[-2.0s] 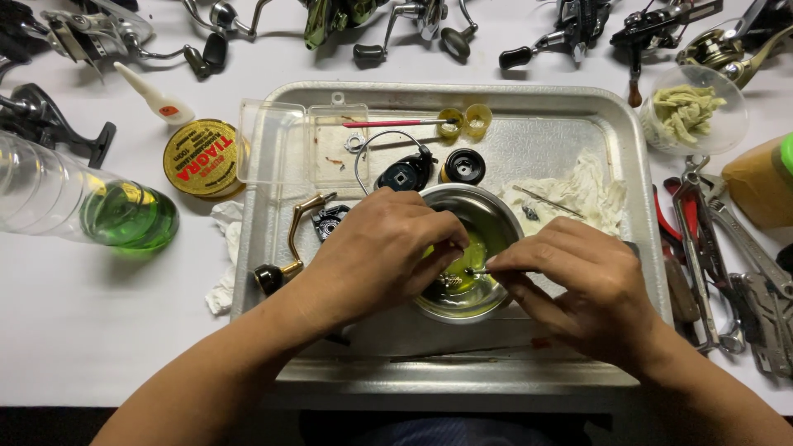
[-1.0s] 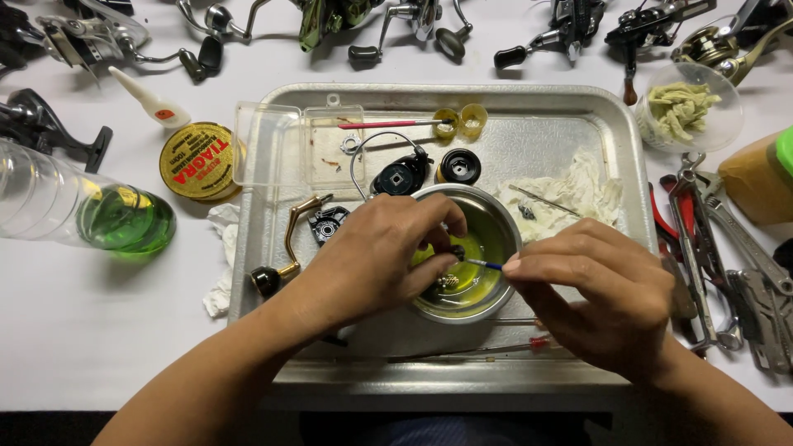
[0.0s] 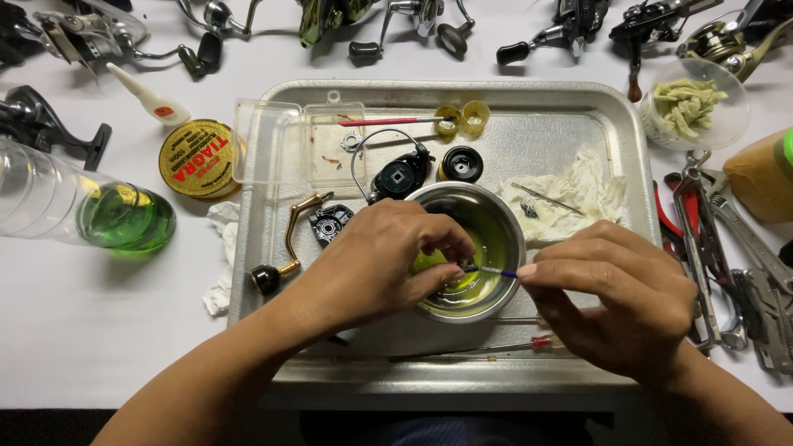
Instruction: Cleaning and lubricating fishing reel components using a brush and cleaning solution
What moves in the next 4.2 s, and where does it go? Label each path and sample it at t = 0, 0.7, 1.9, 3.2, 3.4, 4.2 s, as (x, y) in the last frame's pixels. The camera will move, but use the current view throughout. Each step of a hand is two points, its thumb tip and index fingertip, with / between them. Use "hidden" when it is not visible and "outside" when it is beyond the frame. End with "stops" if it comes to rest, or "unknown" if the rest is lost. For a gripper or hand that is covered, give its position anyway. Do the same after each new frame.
small gray gear: (466, 264) (465, 263) hidden (477, 261) (477, 263) (469, 228)
left hand: (461, 273)/(468, 257) (461, 276)/(466, 258) (447, 246)/(462, 231) (475, 282)/(480, 250) (475, 284)/(479, 251) (468, 245)/(475, 217)
right hand: (526, 270)/(527, 273) (516, 271)/(518, 274) (531, 270)/(526, 261) (521, 246)/(522, 246) (518, 246)/(519, 246) (509, 262)/(515, 263)

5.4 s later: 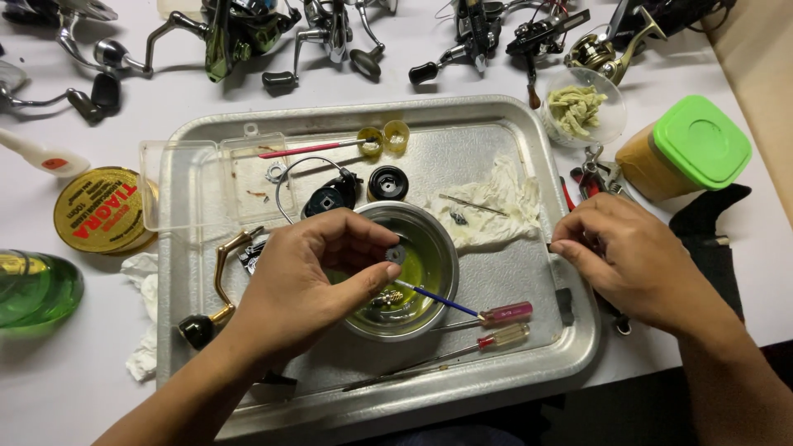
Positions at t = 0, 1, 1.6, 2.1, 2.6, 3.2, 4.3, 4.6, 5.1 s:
small gray gear: (395, 254) (397, 270) (403, 269) (408, 268) (404, 267) (401, 271) stops
small black sandpaper piece: (550, 248) (561, 305) (447, 251) (458, 259) (404, 271) (399, 278) (405, 272) (414, 265) (428, 255)
left hand: (398, 273)/(396, 249) (403, 290)/(381, 267) (400, 279)/(393, 258) (399, 276)/(401, 255) (400, 273)/(398, 258) (397, 276)/(395, 266) (398, 277)/(394, 273) (396, 272)/(395, 268) (398, 270)/(399, 265)
right hand: (560, 249)/(559, 242) (573, 308)/(579, 311) (472, 248)/(483, 220) (450, 259)/(465, 239) (416, 291)/(407, 284) (411, 293)/(403, 283) (433, 269)/(411, 268) (422, 287)/(403, 273) (436, 287)/(406, 273)

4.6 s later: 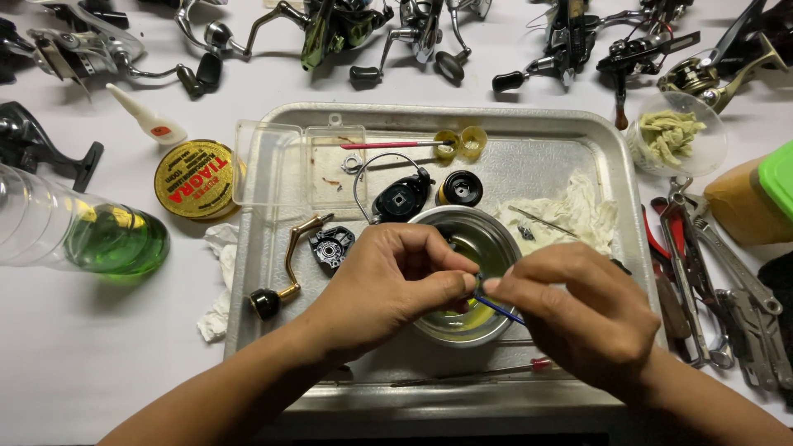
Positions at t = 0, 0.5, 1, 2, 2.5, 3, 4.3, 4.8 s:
small gray gear: (478, 284) (482, 284) (484, 280) (483, 294) (487, 287) hidden (478, 269) (457, 248)
small black sandpaper piece: (501, 278) (513, 269) (524, 261) (487, 292) (492, 284) (490, 280) (549, 261) (583, 280)
left hand: (476, 282)/(474, 277) (478, 279)/(479, 274) (479, 273)/(484, 266) (478, 299)/(467, 255) (485, 297)/(465, 263) (482, 291)/(453, 268) (468, 274)/(447, 260) (434, 251)/(447, 245)
right hand: (513, 301)/(491, 284) (530, 304)/(493, 284) (540, 265)/(535, 255) (494, 288)/(487, 280) (502, 284)/(495, 279) (504, 280)/(498, 272) (558, 271)/(564, 265) (581, 328)/(569, 296)

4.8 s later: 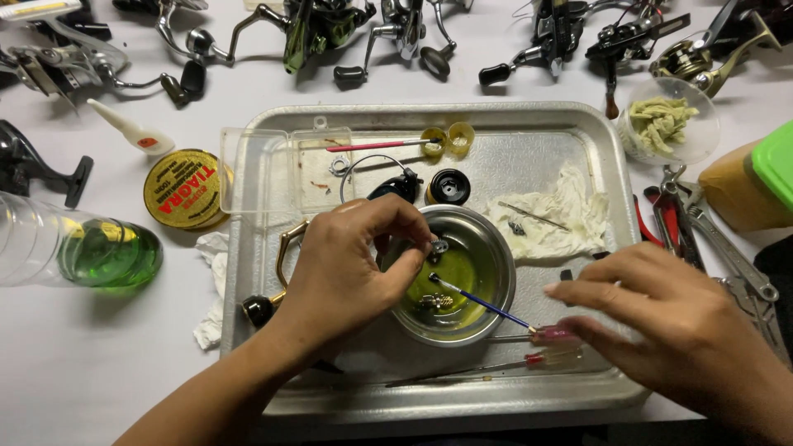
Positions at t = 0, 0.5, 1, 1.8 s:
small blue-handled brush: (481, 302) (461, 293) (469, 282) (481, 271)
right hand: (565, 323)/(552, 292) (499, 319)/(472, 306) (515, 305)/(504, 295) (512, 284)/(502, 276)

